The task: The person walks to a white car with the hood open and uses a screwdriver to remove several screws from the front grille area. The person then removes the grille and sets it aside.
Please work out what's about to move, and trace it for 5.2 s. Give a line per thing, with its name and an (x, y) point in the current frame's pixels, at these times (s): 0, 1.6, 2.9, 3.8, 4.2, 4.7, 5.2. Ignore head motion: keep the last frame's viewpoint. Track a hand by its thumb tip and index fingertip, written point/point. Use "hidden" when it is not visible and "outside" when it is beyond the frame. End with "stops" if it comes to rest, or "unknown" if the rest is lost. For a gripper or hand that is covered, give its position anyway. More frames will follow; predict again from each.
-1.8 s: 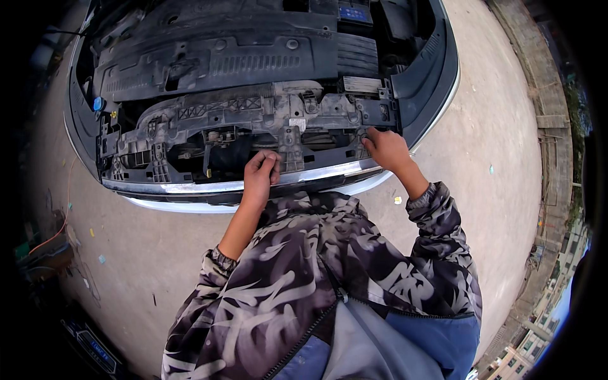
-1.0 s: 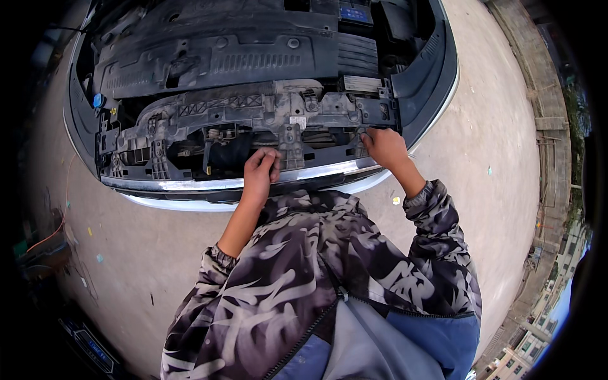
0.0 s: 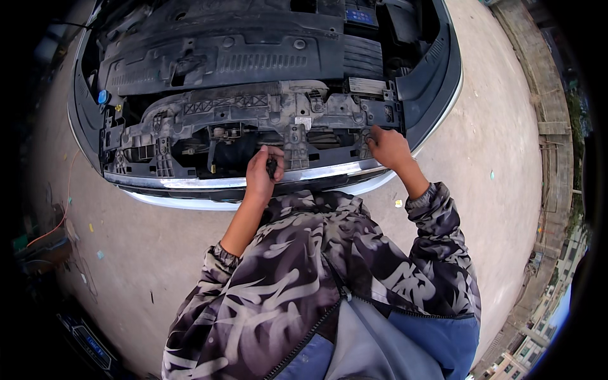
handful of dark screws: (272, 167) (272, 167) hidden (271, 170) (287, 177) stops
right hand: (369, 137)/(375, 139) (370, 138)/(376, 138) (369, 138)/(376, 140) (352, 139)/(359, 140) (299, 175)/(296, 165) (296, 181)/(291, 171) (294, 176)/(293, 165)

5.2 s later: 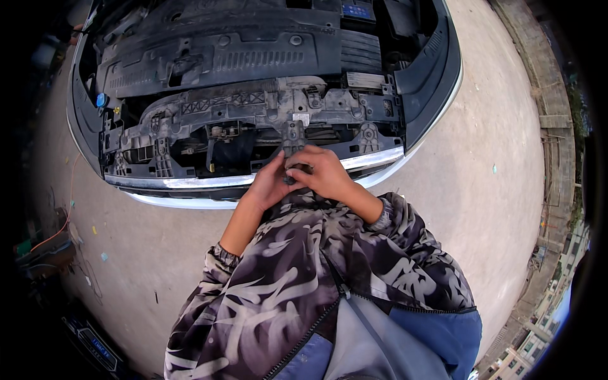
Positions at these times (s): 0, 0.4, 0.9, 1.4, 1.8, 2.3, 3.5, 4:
handful of dark screws: (288, 178) (289, 178) (271, 171) (272, 169) (273, 170) (273, 169) (272, 170) hidden
left hand: (279, 150)/(299, 153) (286, 160)/(299, 163) (274, 159)/(280, 163) stops
right hand: (293, 173)/(292, 162) (296, 167)/(298, 156) (303, 139)/(307, 136) (298, 134)/(298, 130) (298, 136)/(297, 133) (298, 137)/(299, 130) (296, 140)/(297, 132) (292, 139)/(296, 131)

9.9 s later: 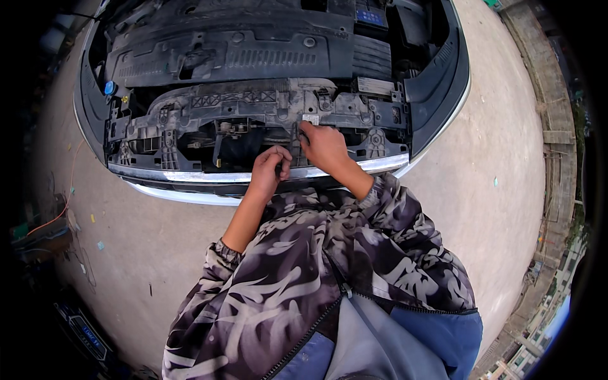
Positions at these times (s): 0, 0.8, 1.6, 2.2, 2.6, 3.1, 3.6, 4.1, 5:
small metal screwdriver: hidden hidden (335, 188) (325, 192) (316, 196) (305, 201) (295, 206) (301, 194) (314, 215)
handful of dark screws: (278, 168) (278, 168) (290, 172) (292, 184) (288, 182) (286, 198) (281, 207) (280, 207) hidden
left hand: (282, 155)/(288, 158) (281, 156)/(288, 158) (282, 160)/(295, 157) (296, 171)/(306, 168) (293, 170)/(298, 176) (291, 177)/(299, 178) (288, 184)/(296, 190) (290, 193)/(295, 199) (298, 201)/(295, 215)
right hand: (301, 139)/(306, 129) (302, 139)/(304, 129) (325, 155)/(317, 155) (303, 174)/(299, 180) (307, 169)/(298, 177) (296, 201)/(292, 195) (293, 213)/(285, 201) (298, 204)/(291, 195) (366, 149)/(367, 144)

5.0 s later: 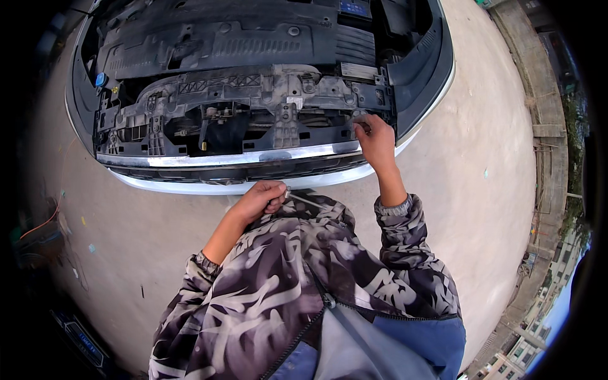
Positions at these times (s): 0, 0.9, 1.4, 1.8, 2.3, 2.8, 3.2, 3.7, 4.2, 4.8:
small metal screwdriver: (300, 199) (248, 229) (181, 256) (166, 255) (147, 229) (119, 228) (112, 224) (112, 220) (113, 217) (112, 211)
left hand: (283, 184)/(281, 199) (229, 221)/(232, 236) (167, 250)/(175, 261) (156, 252)/(164, 262) (137, 225)/(142, 236) (110, 216)/(114, 228) (104, 212)/(108, 223) (104, 210)/(107, 221) (105, 206)/(109, 217) (104, 201)/(107, 212)
right hand: (351, 131)/(351, 126) (363, 112)/(372, 113) (173, 120)/(171, 115) (178, 112)/(179, 107) (178, 122)/(181, 116) (179, 124)/(183, 119) (177, 124)/(182, 120) (179, 124)/(186, 119) (180, 123)/(187, 119) (170, 124)/(176, 119)

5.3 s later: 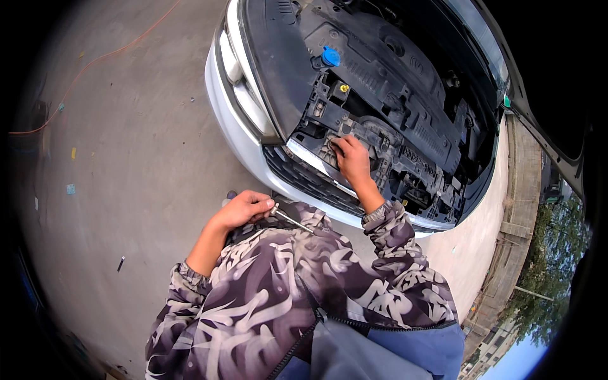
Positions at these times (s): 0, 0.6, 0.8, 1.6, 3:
small metal screwdriver: (290, 219) (293, 227) (288, 233) (277, 230) (162, 185)
left hand: (274, 202)/(266, 216) (278, 209)/(269, 223) (271, 214)/(265, 229) (260, 213)/(258, 229) (156, 177)/(156, 191)
right hand: (334, 148)/(335, 143) (340, 144)/(337, 140) (338, 147)/(345, 144) (344, 142)/(351, 146) (173, 154)/(175, 168)

